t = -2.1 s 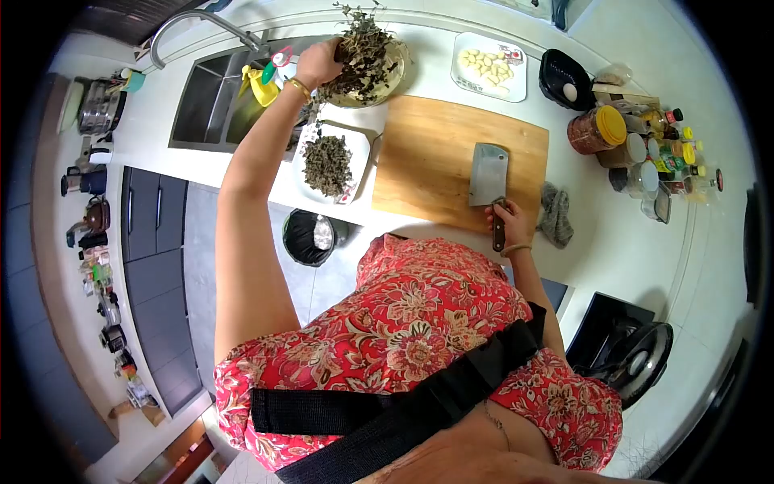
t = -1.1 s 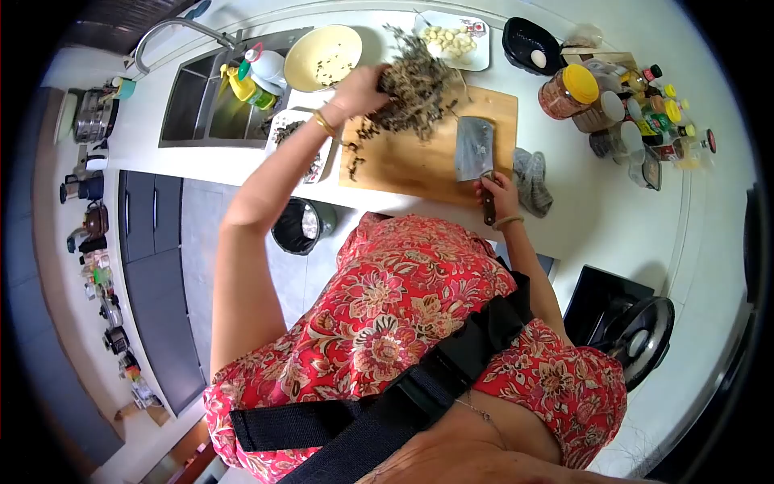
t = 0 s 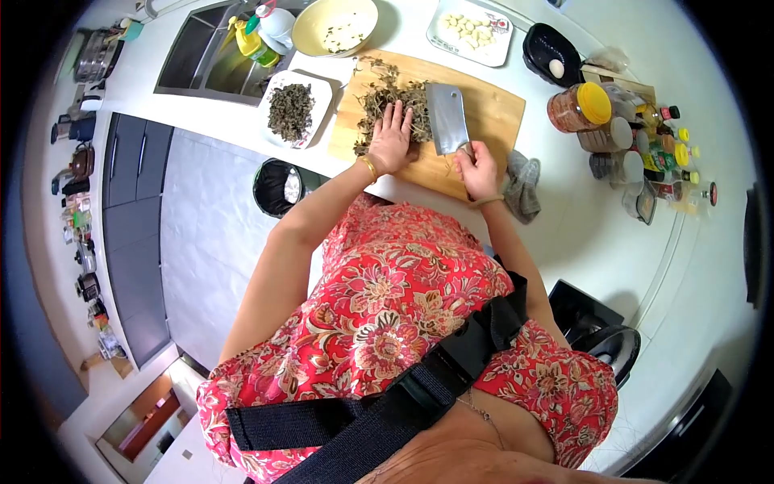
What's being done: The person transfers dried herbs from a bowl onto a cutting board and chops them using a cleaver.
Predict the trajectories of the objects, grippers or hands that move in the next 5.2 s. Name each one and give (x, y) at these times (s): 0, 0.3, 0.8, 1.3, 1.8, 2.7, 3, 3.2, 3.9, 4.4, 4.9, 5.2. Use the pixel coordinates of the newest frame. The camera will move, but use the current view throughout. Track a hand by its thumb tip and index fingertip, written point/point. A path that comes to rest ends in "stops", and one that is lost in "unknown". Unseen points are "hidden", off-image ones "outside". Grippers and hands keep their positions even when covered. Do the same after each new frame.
bunch of dried herbs: (397, 113) (401, 111) (433, 137) stops
cleaver with a wooden handle: (451, 128) (453, 136) (486, 146) (515, 144) (510, 150) (569, 208) stops
pale yellow enamel bowl: (335, 24) (335, 24) (335, 24) (357, 20) (366, 25) (457, 73) (441, 73) (429, 76) (341, 95) (344, 92) (371, 73) (388, 68)
left hand: (415, 154)/(408, 109) (419, 146)/(417, 115) (362, 63)/(373, 76) (364, 50)/(376, 48) (356, 70)/(364, 64) (418, 110)/(419, 95) (407, 111)/(406, 92) (404, 116)/(403, 96) (348, 128)/(343, 115) (336, 122)/(322, 107) (345, 104)/(325, 77) (354, 98)/(335, 70)
right hand: (457, 152)/(459, 150) (462, 157)/(467, 155) (494, 175)/(495, 175) (517, 174)/(527, 164) (513, 178)/(520, 163) (462, 85)/(457, 69) (461, 80)/(456, 66) (433, 89)/(421, 82) (367, 99)/(355, 94) (350, 109)/(336, 102) (395, 99)/(381, 96) (387, 84)/(375, 75)

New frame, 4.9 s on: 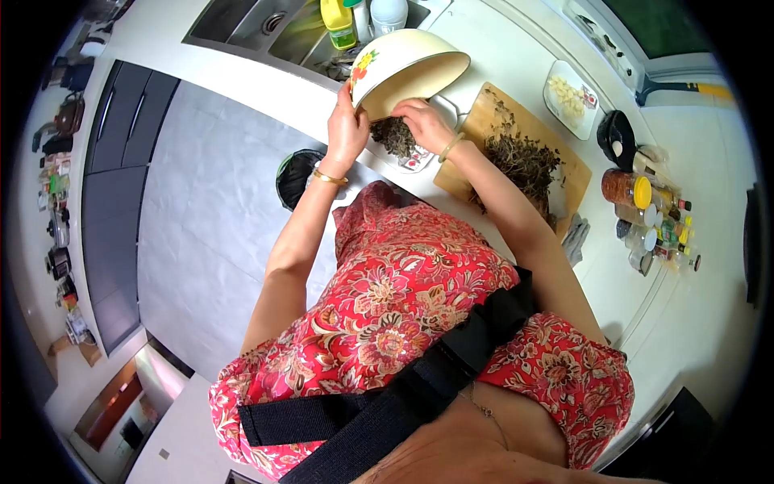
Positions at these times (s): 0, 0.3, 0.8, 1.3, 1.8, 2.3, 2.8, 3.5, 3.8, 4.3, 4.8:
bunch of dried herbs: (520, 163) (520, 163) (520, 163) (520, 163) (520, 163) (520, 163) (420, 149) (444, 156) (464, 169) (450, 169) (422, 152)
cleaver with a wooden handle: (556, 201) (556, 201) (556, 201) (556, 201) (556, 201) (556, 201) (556, 201) (502, 191) (495, 200) (498, 209) (474, 191)
pale yellow enamel bowl: (405, 73) (423, 70) (416, 52) (472, 13) (458, 19) (413, 18) stops
left hand: (359, 110)/(349, 80) (370, 106)/(360, 75) (365, 81)/(360, 65) (438, 33)/(444, 37) (422, 35)/(428, 43) (427, 90)/(410, 72) (411, 132)/(390, 101) (415, 173)/(423, 123) (422, 180)/(431, 135) (407, 156)/(408, 136) (387, 152)/(401, 122)
right hand: (406, 119)/(394, 113) (401, 103)/(392, 92) (451, 140)/(467, 144) (501, 199)/(512, 215) (487, 247)/(493, 263) (454, 233)/(464, 228) (385, 184)/(397, 156) (455, 208)/(465, 199) (454, 227)/(473, 221) (460, 229)/(476, 225) (404, 188)/(414, 184)

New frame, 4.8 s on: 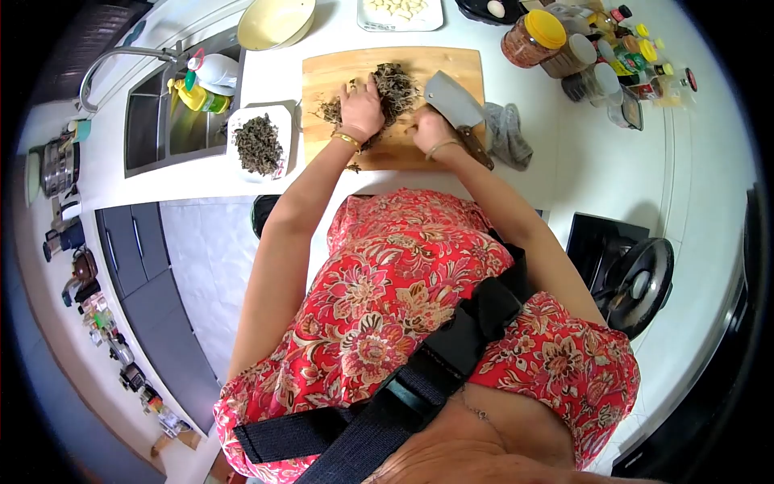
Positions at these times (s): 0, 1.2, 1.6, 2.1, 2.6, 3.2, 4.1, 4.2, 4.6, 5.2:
bunch of dried herbs: (380, 102) (366, 124) (365, 116) (351, 121) (354, 114) (332, 123) (338, 118) (338, 116) (334, 109) (375, 91)
left hand: (373, 107)/(367, 75) (405, 132)/(381, 89) (385, 119)/(388, 90) (379, 146)/(361, 90) (360, 120)/(366, 96) (372, 119)/(370, 91) (357, 140)/(349, 138) (352, 144)/(344, 139) (344, 116)/(327, 114) (406, 114)/(380, 82)
right hand: (408, 128)/(415, 119) (395, 133)/(391, 84) (403, 122)/(394, 85) (405, 110)/(396, 89) (415, 99)/(408, 92) (384, 128)/(372, 82) (409, 107)/(395, 91) (409, 104)/(396, 92) (409, 105)/(393, 94) (401, 108)/(390, 90)

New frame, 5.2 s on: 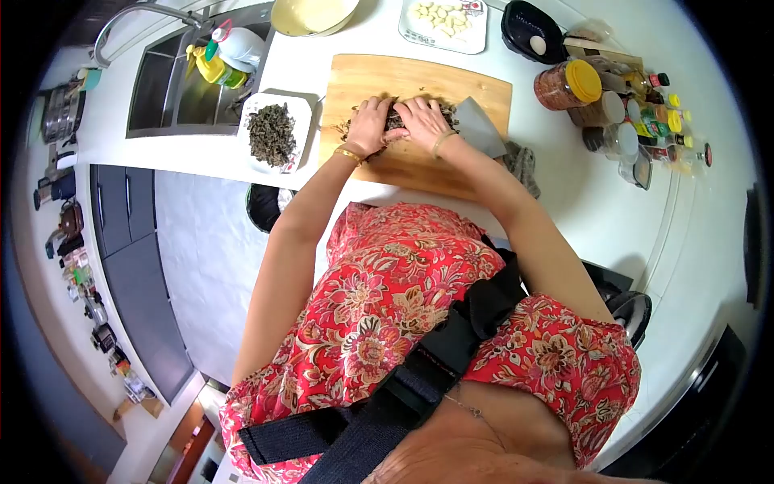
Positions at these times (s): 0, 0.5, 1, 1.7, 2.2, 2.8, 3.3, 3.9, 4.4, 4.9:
bunch of dried herbs: (395, 121) (412, 121) (404, 119) (400, 123) stops
left hand: (409, 134)/(390, 97) (408, 130)/(398, 93) (408, 132)/(410, 95) (424, 134)/(423, 95) (424, 133)/(422, 100) (415, 122)/(426, 105) (431, 129)/(429, 98) (434, 127)/(430, 98) (431, 131)/(431, 103) (424, 130)/(425, 104)
right hand: (405, 126)/(398, 107) (438, 137)/(457, 98) (434, 137)/(443, 132) (436, 141)/(453, 129) (434, 132)/(433, 130) (442, 128)/(447, 112) (436, 141)/(438, 115) (461, 141)/(475, 122) (435, 134)/(438, 101) (428, 133)/(432, 92)

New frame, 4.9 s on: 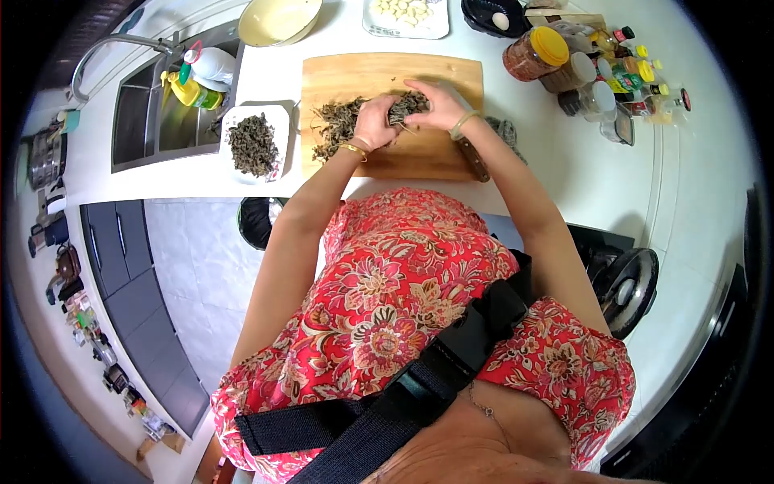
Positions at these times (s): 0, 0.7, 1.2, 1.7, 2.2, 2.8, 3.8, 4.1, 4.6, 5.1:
bunch of dried herbs: (373, 119) (364, 122) (379, 122) (376, 122) (371, 116) (377, 122) (373, 123) (378, 124) (386, 118) (390, 116)
left hand: (403, 122)/(400, 96) (396, 127)/(396, 98) (369, 139)/(367, 99) (368, 133)/(371, 106) (367, 126)/(364, 101) (369, 131)/(370, 107) (331, 117)/(315, 119) (379, 95)/(346, 82) (401, 134)/(396, 91) (383, 125)/(386, 95)
right hand: (407, 123)/(405, 82) (407, 118)/(407, 109) (413, 127)/(411, 107) (394, 123)/(386, 104) (401, 117)/(398, 104) (402, 120)/(403, 112) (418, 118)/(417, 108) (417, 113)/(412, 104) (410, 118)/(407, 102) (423, 134)/(412, 97)

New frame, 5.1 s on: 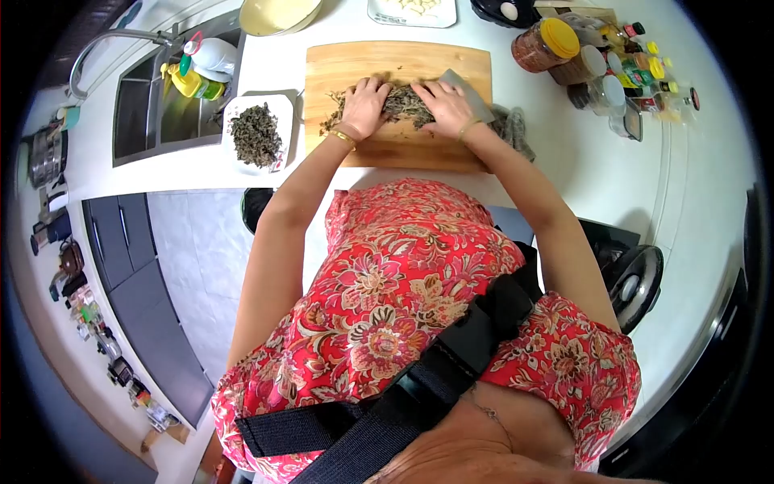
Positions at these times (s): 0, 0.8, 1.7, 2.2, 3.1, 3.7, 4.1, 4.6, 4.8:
left hand: (386, 114)/(388, 84) (417, 115)/(419, 81) (427, 127)/(429, 78) (423, 114)/(425, 81) (439, 119)/(423, 75) (417, 106)/(428, 83) (425, 114)/(432, 83) (432, 109)/(434, 82) (423, 109)/(431, 84)
right hand: (427, 123)/(416, 86) (446, 127)/(457, 109) (435, 109)/(429, 111) (467, 142)/(482, 127) (478, 129)/(482, 134) (463, 122)/(473, 131) (462, 118)/(473, 123) (465, 116)/(474, 122) (467, 114)/(476, 118)

